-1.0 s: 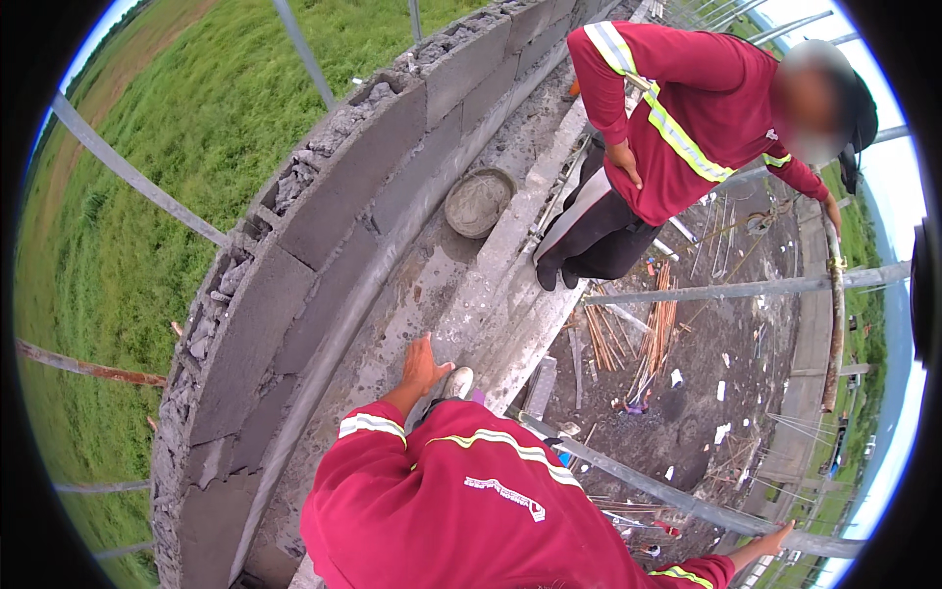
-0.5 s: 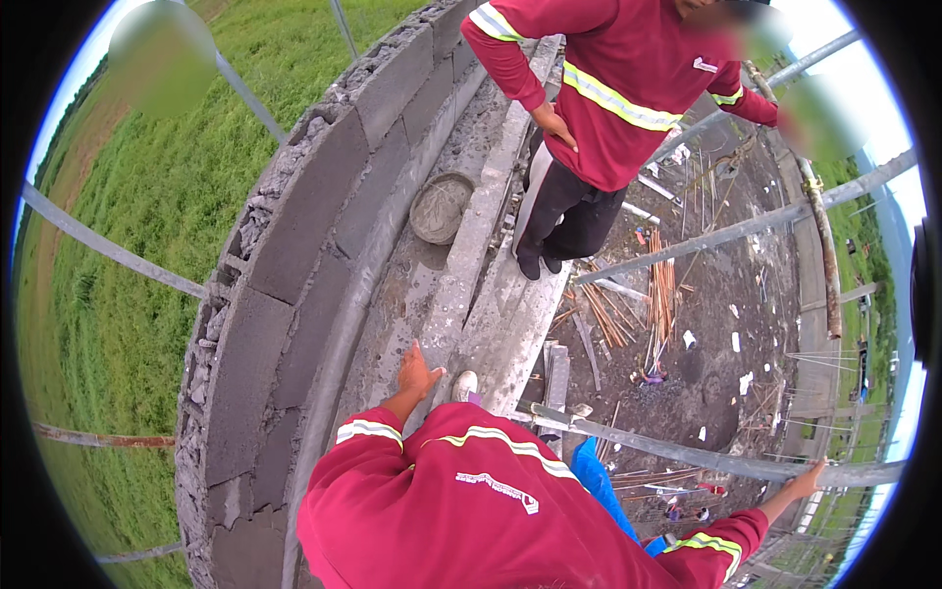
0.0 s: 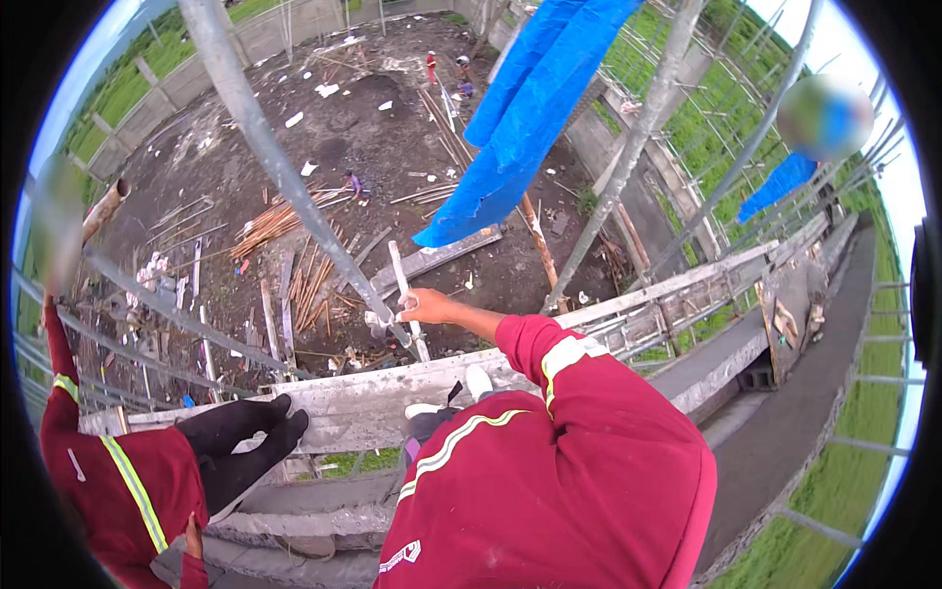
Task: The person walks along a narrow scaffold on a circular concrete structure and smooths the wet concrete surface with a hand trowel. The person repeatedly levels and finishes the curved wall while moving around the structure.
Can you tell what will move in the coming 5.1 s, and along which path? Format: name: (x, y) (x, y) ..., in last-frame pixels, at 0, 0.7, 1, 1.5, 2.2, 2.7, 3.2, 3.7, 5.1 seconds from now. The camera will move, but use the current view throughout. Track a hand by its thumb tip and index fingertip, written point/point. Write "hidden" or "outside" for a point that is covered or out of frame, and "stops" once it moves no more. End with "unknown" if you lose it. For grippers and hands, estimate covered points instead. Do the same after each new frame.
left hand: (395, 497)/(373, 516) (393, 323)/(388, 314) (391, 369)/(388, 361) (393, 359)/(391, 352) (390, 367)/(386, 373) (389, 367)/(384, 372) (388, 369)/(382, 376) (389, 377)/(382, 377) (396, 378)/(388, 376)
right hand: (400, 319)/(405, 302) (593, 431)/(616, 456) (553, 449)/(581, 473) (553, 446)/(583, 470) stops

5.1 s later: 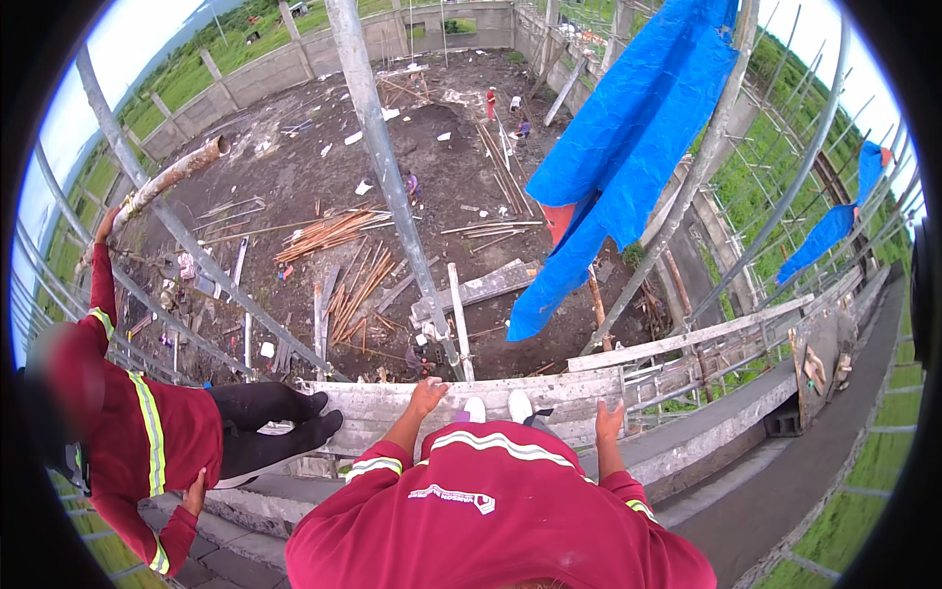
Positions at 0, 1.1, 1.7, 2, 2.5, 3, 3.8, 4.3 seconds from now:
left hand: (449, 385)/(440, 384) (437, 509)/(407, 527) (451, 512)/(417, 531) stops
right hand: (599, 400)/(623, 398) (339, 70)/(357, 57) (337, 58)/(348, 47) (338, 55)/(349, 46) (339, 58)/(353, 53) (341, 57)/(354, 59) (348, 48)/(359, 50) (349, 43)/(361, 46)

